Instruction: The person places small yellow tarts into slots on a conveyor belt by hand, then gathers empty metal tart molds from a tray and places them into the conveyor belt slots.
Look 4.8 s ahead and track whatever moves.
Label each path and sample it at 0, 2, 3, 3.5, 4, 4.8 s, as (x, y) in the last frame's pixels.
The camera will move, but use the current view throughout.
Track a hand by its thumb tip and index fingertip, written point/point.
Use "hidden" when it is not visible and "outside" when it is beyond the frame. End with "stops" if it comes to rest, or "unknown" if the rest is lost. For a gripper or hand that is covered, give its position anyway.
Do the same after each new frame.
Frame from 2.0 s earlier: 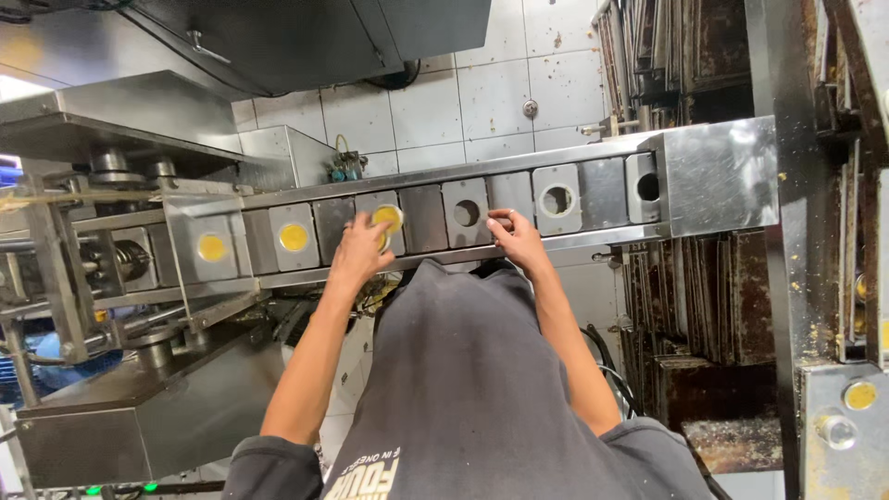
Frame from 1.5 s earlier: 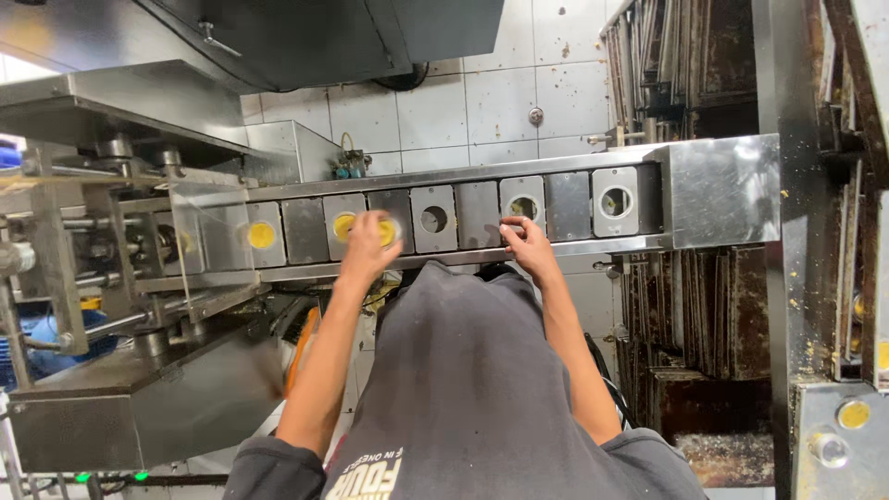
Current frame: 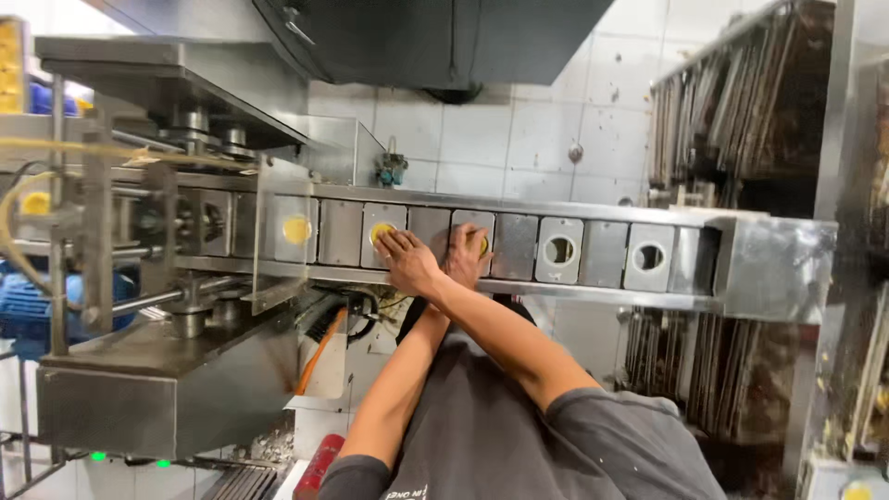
small stack of yellow tart molds: hidden outside (499, 236) (464, 230) (470, 227) (484, 231)
small stack of yellow tart molds: hidden hidden (448, 255) (380, 231) (338, 226) (373, 227)
left hand: (492, 253)/(486, 228) (496, 242)/(505, 261) (441, 248)/(447, 234) (393, 243)/(371, 216) (351, 242)/(325, 218) (382, 240)/(361, 214)
right hand: (387, 279)/(374, 242) outside (496, 211)/(499, 229) (454, 240)/(464, 209) (457, 236)/(465, 208) (476, 229)/(484, 217)

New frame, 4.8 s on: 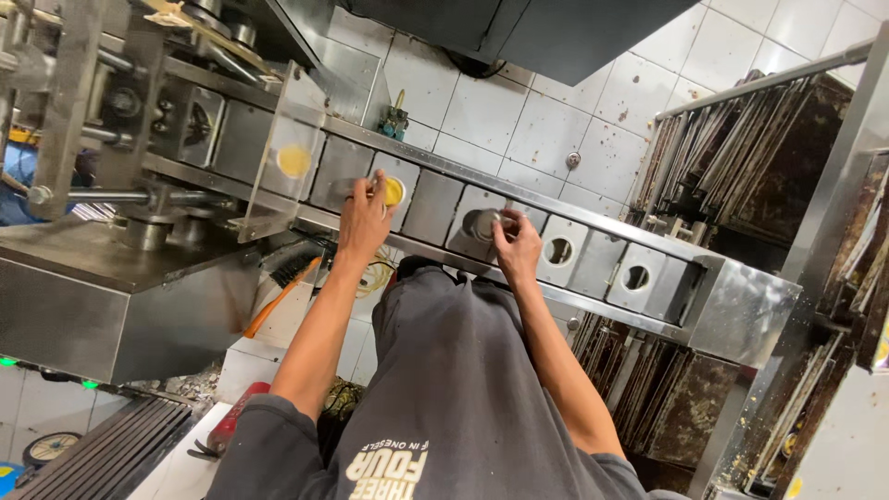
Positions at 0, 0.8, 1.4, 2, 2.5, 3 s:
small stack of yellow tart molds: (390, 192) (422, 203) (453, 210) (459, 218) hidden hidden
small stack of yellow tart molds: hidden hidden hidden hidden (822, 496) (819, 406)
left hand: (395, 208)/(381, 175) (429, 215)/(430, 189) (458, 225)/(472, 205) (476, 232)/(479, 200) (508, 228)/(513, 194) (467, 199)/(444, 172)
right hand: (494, 222)/(504, 211) (506, 249)/(510, 234) (528, 268)/(533, 253) (585, 355)/(592, 350) (804, 496)/(807, 498) (825, 417)/(827, 417)

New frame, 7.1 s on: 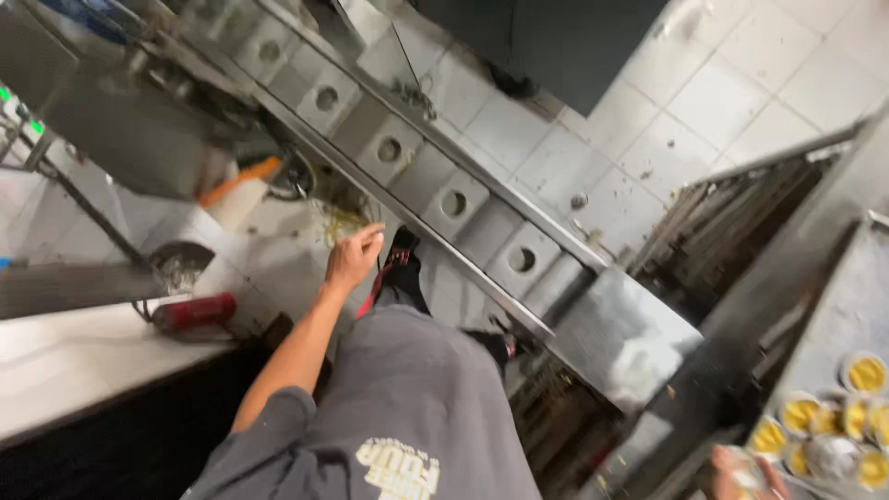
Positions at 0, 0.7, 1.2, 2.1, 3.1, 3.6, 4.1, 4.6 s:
small stack of yellow tart molds: hidden (387, 146) (400, 168) (393, 166) (405, 181) (374, 156) (378, 167) (387, 170)
small stack of yellow tart molds: hidden (334, 123) (307, 96) (314, 113) (342, 156) (337, 151) (350, 133) (333, 124)
left hand: (380, 239)/(382, 228) (335, 135)/(337, 109) (321, 115)/(317, 81) (314, 130)/(320, 99) (342, 169)/(357, 149) (337, 161)/(349, 143) (346, 149)/(359, 122) (334, 141)/(342, 114)

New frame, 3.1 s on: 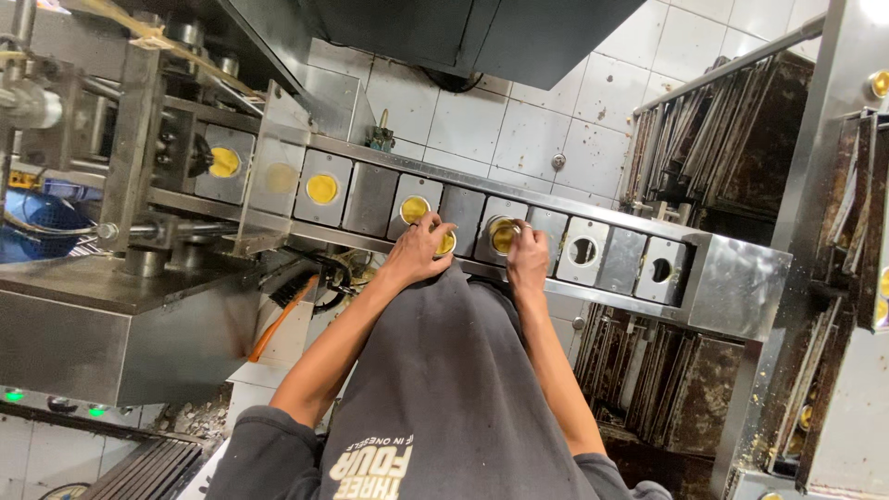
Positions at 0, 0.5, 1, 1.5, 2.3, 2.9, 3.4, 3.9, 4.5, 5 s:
small stack of yellow tart molds: (506, 236) (469, 226) (489, 237) (483, 233) (526, 239) (500, 237) (521, 236) (482, 224) hidden hidden
small stack of yellow tart molds: (442, 242) (439, 239) (431, 213) (410, 211) (423, 210) (374, 205) (401, 212) (395, 205) hidden hidden
left hand: (450, 254)/(453, 227) (446, 251)/(447, 226) (435, 231)/(436, 198) (418, 228)/(415, 198) (421, 231)/(425, 205) (384, 226)/(386, 199) (409, 220)/(408, 194) (410, 222)/(396, 190) (506, 244)/(526, 222) (528, 240)/(539, 209)
right hand: (516, 238)/(516, 219) (464, 236)/(479, 211) (477, 232)/(500, 223) (482, 244)/(494, 224) (514, 247)/(530, 228) (491, 237)/(501, 218) (510, 246)/(528, 222) (476, 242)/(494, 213) (551, 271)/(555, 267) (753, 334)/(759, 330)

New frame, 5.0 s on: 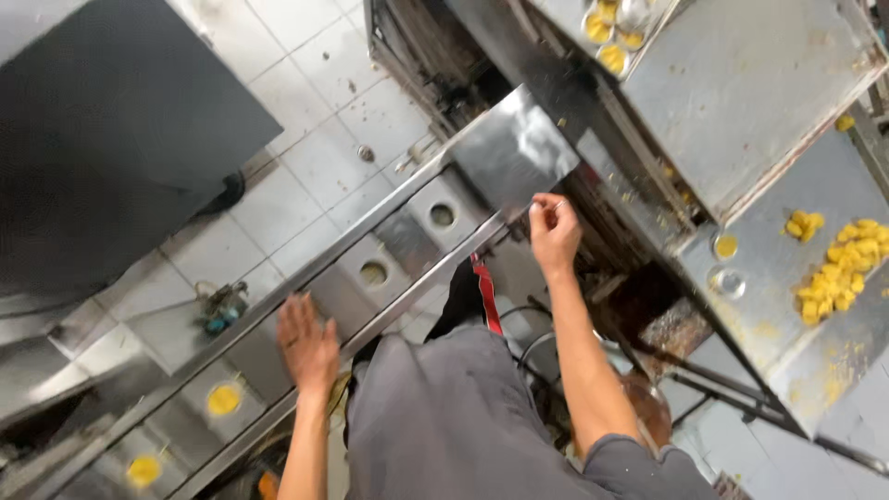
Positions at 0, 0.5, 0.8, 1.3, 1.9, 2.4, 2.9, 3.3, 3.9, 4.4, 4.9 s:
round metal tart mold: (635, 14) (634, 19) (652, 13) (635, 31) (654, 10) (643, 21) hidden hidden hidden hidden hidden
bunch of dough-filled metal molds: hidden hidden hidden hidden (669, 6) (625, 37) outside outside outside outside outside
left hand: (329, 322)/(306, 297) (368, 284)/(324, 287) (411, 248)/(375, 240) (475, 177)/(441, 149) (588, 89)/(584, 55) (636, 50)/(641, 4) (638, 47)/(638, 34) (629, 50)/(636, 24) (633, 44)/(639, 25) outside (646, 19)/outside
right hand: (535, 208)/(535, 200) (630, 27)/outside (669, 2)/outside (628, 37)/outside outside (645, 43)/(641, 2) outside outside outside outside outside

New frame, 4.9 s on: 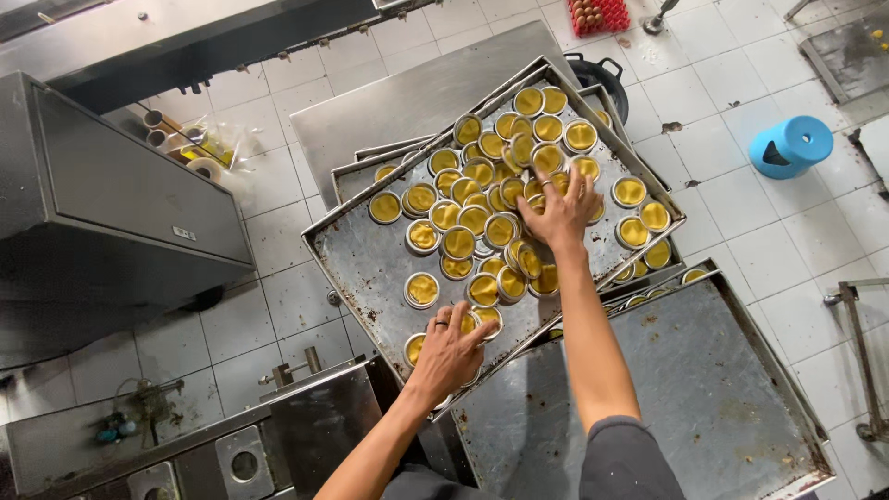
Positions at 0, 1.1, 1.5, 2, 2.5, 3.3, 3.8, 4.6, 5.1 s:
bunch of dough-filled metal molds: (524, 258) (486, 340) (480, 312) (474, 299) (501, 286) (474, 340) (477, 345) (499, 345) (419, 400)
stack of dough-filled metal molds: hidden (435, 337) (436, 335) (432, 325) (432, 318) (447, 379) (436, 376) (355, 390) outside
left hand: (477, 353)/(492, 327) (455, 341)/(430, 325) (469, 341)/(430, 310) (441, 316)/(421, 301) (447, 314)/(441, 291) (454, 406)/(447, 358) (456, 406)/(439, 354) (372, 406)/(352, 367) outside/(228, 482)
right hand: (519, 203)/(537, 179) (468, 319)/(524, 276) (450, 304)/(494, 293) (449, 299)/(480, 283) (493, 283)/(502, 268) (466, 364)/(469, 314) (473, 358)/(474, 322) (503, 344)/(473, 322) (411, 409)/(388, 374)

